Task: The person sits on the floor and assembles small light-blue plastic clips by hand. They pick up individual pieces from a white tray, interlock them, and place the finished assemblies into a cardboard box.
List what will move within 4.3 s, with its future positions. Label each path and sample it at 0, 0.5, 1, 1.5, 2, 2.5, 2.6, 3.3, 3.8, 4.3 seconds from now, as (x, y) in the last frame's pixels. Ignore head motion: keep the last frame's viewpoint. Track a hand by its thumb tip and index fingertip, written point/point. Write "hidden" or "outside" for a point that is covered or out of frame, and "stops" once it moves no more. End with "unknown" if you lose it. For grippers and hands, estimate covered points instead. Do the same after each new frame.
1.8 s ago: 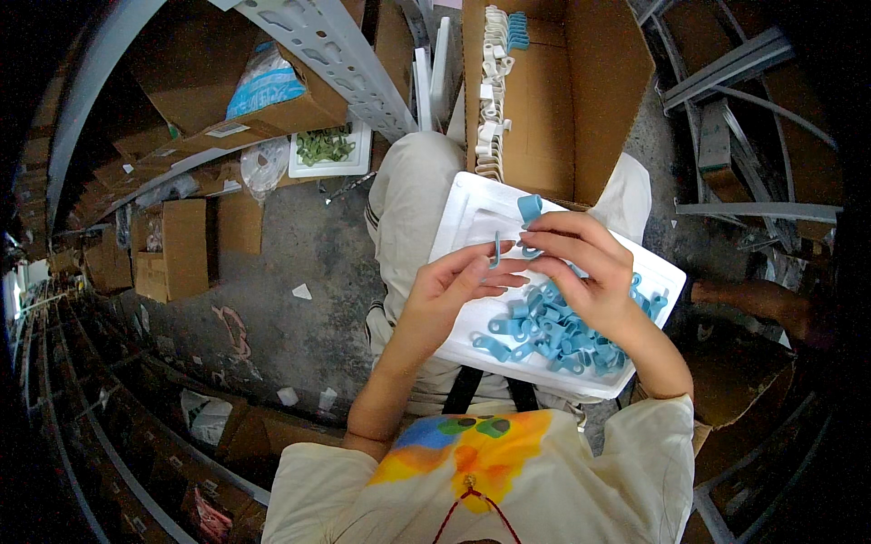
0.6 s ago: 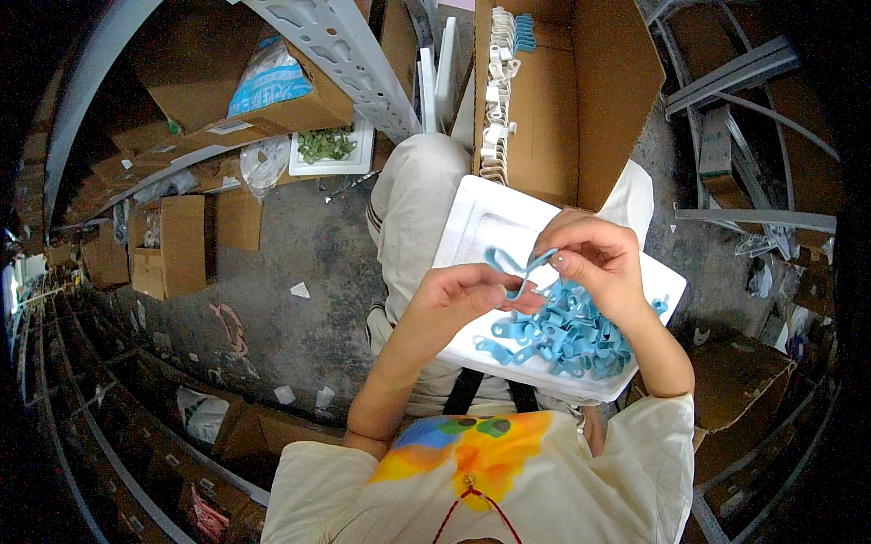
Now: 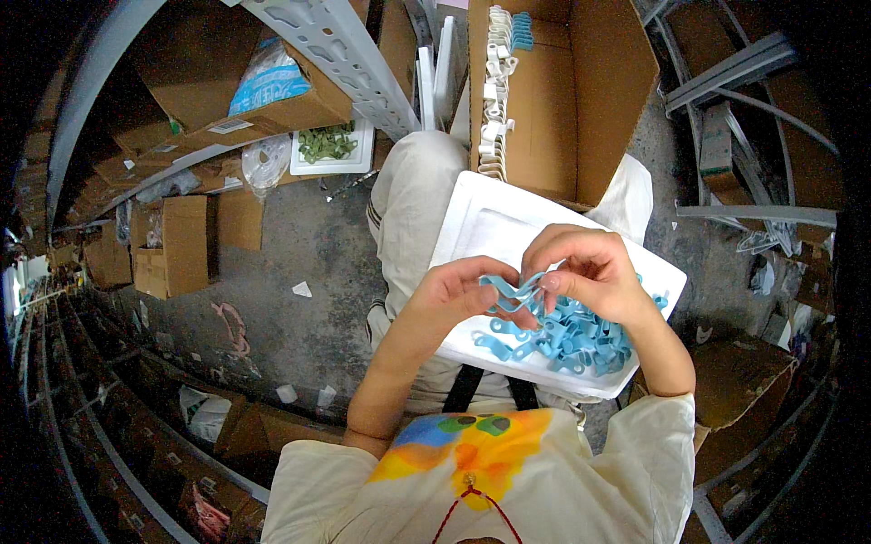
stack of light-blue plastic clips: (512, 292) (512, 289) (506, 274) (508, 275) (503, 268) (495, 270) (494, 274) (479, 272) (502, 288) (505, 293)
left hand: (499, 291)/(521, 284) (493, 276)/(520, 279) (495, 277)/(512, 263) (498, 270)/(518, 264) (503, 281)/(510, 252) (510, 295)/(504, 258) (509, 296)/(505, 260) (491, 291)/(490, 257) (513, 314)/(516, 285) (515, 320)/(517, 289)
right hand: (543, 285)/(531, 276) (539, 300)/(539, 284) (533, 293)/(532, 278) (535, 301)/(533, 281) (537, 294)/(542, 277) (536, 299)/(529, 284) (537, 303)/(530, 285) (588, 287)/(579, 268) (583, 291)/(568, 280) (544, 313)/(523, 303)

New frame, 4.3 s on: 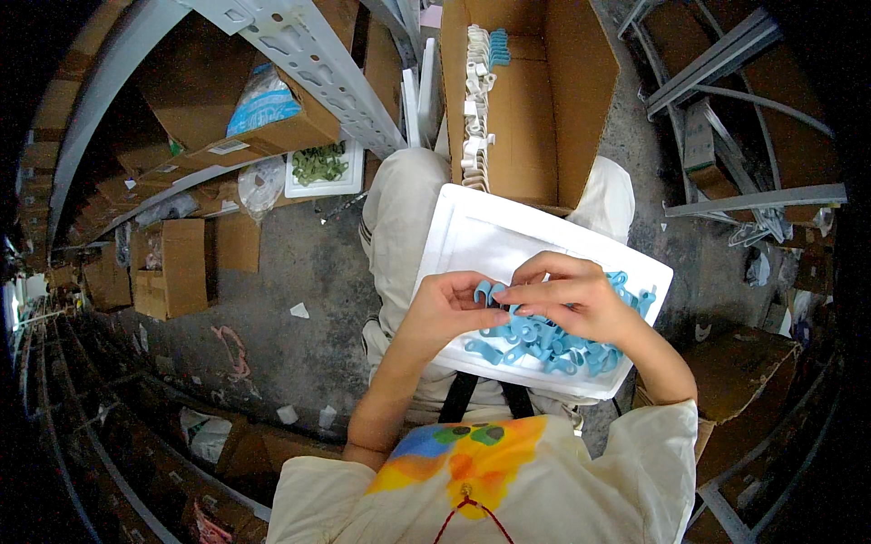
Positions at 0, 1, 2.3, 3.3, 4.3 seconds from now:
stack of light-blue plastic clips: (490, 295) (488, 298) (459, 271) (488, 278) (488, 283)
left hand: (502, 322)/(503, 292) (505, 320)/(505, 287) (459, 281)/(454, 255) (486, 296)/(484, 268) (491, 295)/(494, 271)
right hand: (529, 311)/(507, 302) (527, 307)/(514, 289) (479, 362)/(455, 351) (498, 291)/(498, 262) (500, 277)/(508, 276)

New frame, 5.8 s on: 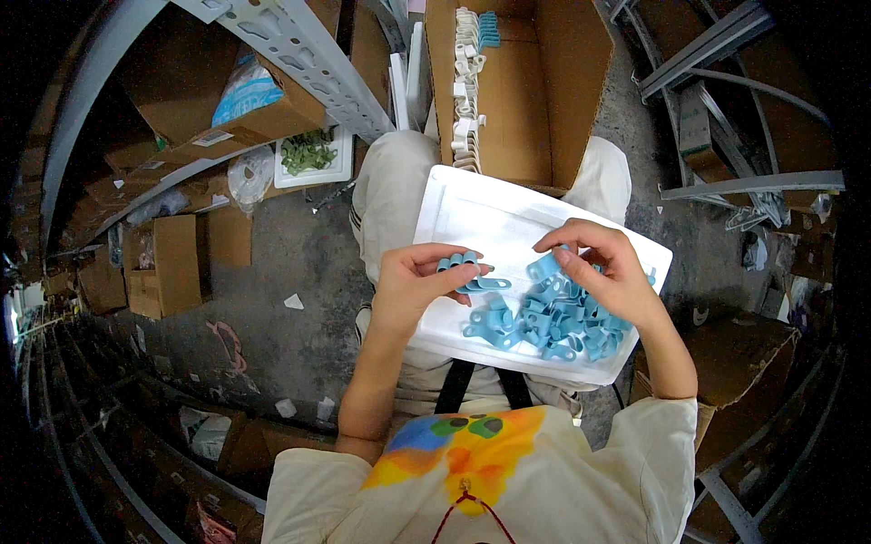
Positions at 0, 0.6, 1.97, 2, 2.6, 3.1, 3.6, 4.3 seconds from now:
stack of light-blue plastic clips: (465, 269) (465, 271) (478, 259) (478, 259) (475, 253) (470, 258) (473, 260) (479, 269)
left hand: (468, 268)/(471, 251) (469, 269)/(471, 254) (464, 252)/(466, 238) (464, 251)/(466, 237) (471, 251)/(470, 233) (474, 258)/(468, 238) (477, 261)/(476, 236) (476, 297)/(487, 241)
right hand: (555, 259)/(547, 248) (525, 266)/(530, 254) (489, 293)/(480, 237) (489, 293)/(481, 236) (503, 273)/(507, 253) (501, 282)/(502, 264) (506, 285)/(509, 272) (506, 293)/(515, 280)

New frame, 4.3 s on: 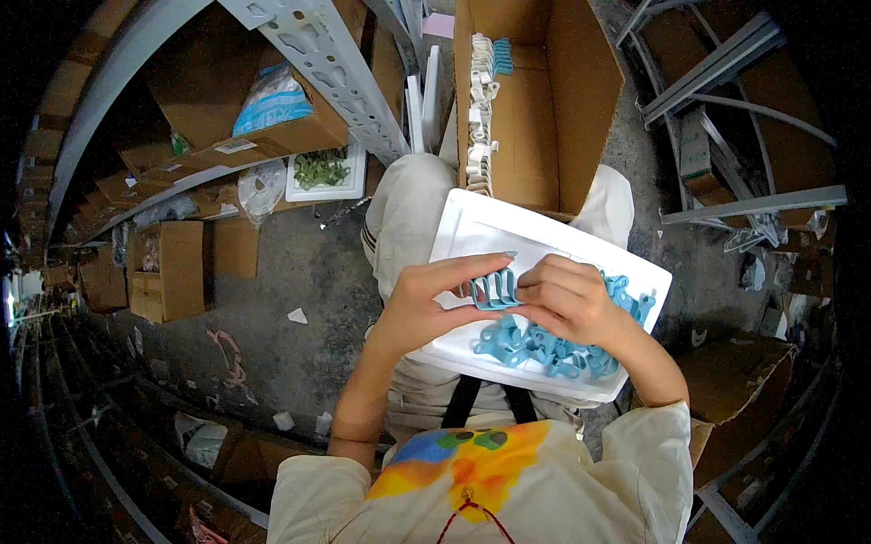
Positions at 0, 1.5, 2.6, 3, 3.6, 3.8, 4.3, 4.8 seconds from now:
stack of light-blue plastic clips: (494, 288) (491, 270) (493, 287) (485, 252) (458, 235) (459, 229) (471, 256) (470, 245)
left hand: (491, 315)/(503, 262) (491, 303)/(504, 248) (499, 306)/(506, 275) (492, 265)/(489, 242) (452, 228)/(459, 215) (458, 228)/(465, 218) (457, 237)/(464, 227) (460, 227)/(463, 212)
right hand: (519, 312)/(528, 299) (517, 294)/(524, 276) (510, 285)/(518, 301) (508, 222)/(503, 256) (473, 275)/(474, 216) (472, 274)/(475, 214) (486, 287)/(478, 232) (488, 275)/(479, 216)

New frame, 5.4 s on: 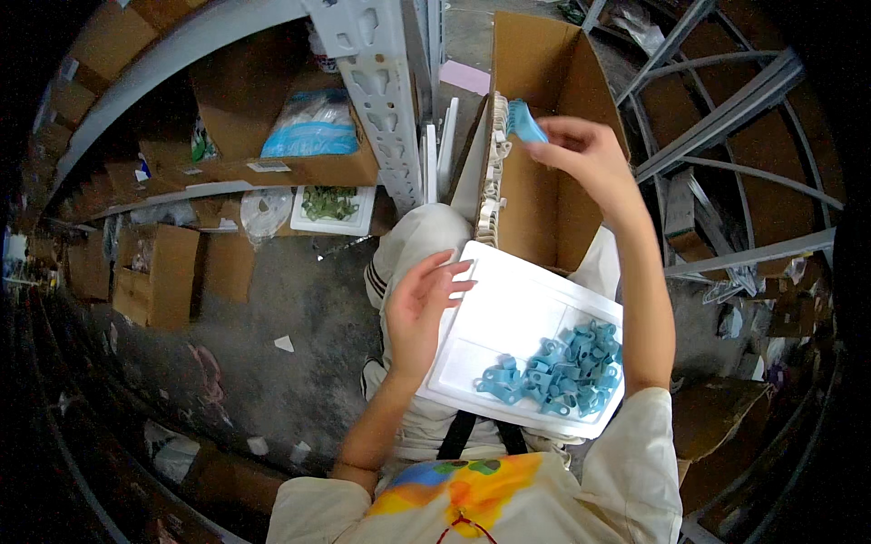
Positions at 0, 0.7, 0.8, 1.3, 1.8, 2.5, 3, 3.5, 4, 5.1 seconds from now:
stack of light-blue plastic clips: (527, 126) (545, 299) (544, 305) (536, 291) (527, 301) (525, 302) (524, 279) (527, 294) (520, 282) (533, 148)
left hand: (447, 274)/(449, 252) (529, 321)/(535, 282) (525, 323)/(531, 288) (507, 308)/(509, 280) (504, 326)/(505, 290) (503, 325)/(502, 297) (503, 307)/(499, 279) (510, 318)/(506, 295) (504, 296)/(505, 278) (470, 262)/(483, 253)
right hand: (531, 152)/(536, 133) (560, 289)/(527, 312) (554, 295)/(523, 317) (541, 274)/(515, 283) (533, 283)/(510, 287) (533, 285)/(510, 288) (515, 309)/(523, 251) (529, 315)/(527, 267) (525, 303)/(520, 252) (544, 152)/(543, 138)

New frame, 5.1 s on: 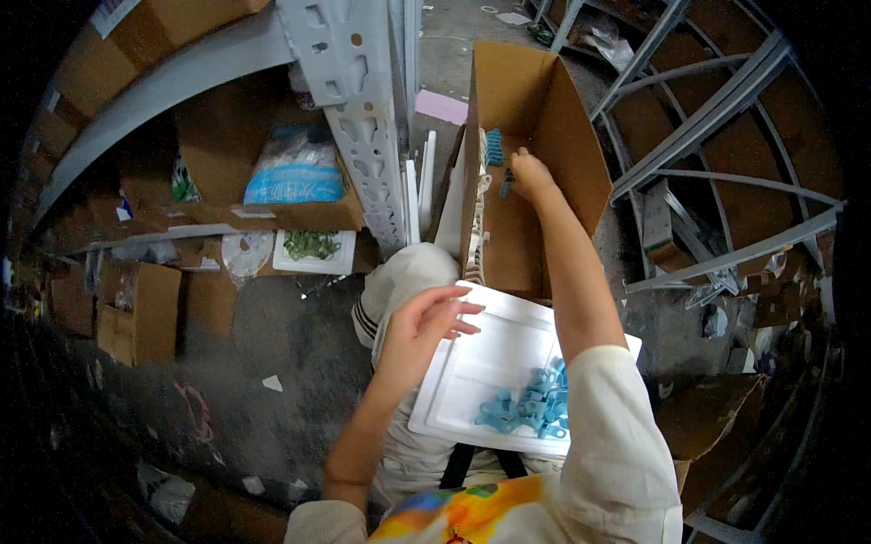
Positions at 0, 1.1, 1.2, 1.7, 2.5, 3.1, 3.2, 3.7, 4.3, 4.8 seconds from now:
stack of light-blue plastic clips: (508, 180) (494, 165) (493, 165) (501, 171) stops
left hand: (456, 304)/(467, 293) (453, 316)/(468, 307) (454, 318)/(466, 308) (460, 323)/(471, 313) (487, 369)/(490, 352) (507, 373)/(508, 352) (512, 376)/(513, 349) (524, 379)/(525, 350) (522, 377)/(521, 351) (519, 376)/(518, 346)
right hand: (517, 180)/(516, 167) (493, 181)/(499, 155) (493, 181)/(499, 155) (504, 174)/(505, 169) (558, 384)/(549, 375) (556, 381)/(551, 364) (556, 380)/(553, 362) (550, 364)/(546, 348) (548, 355)/(545, 352) (551, 371)/(548, 366)

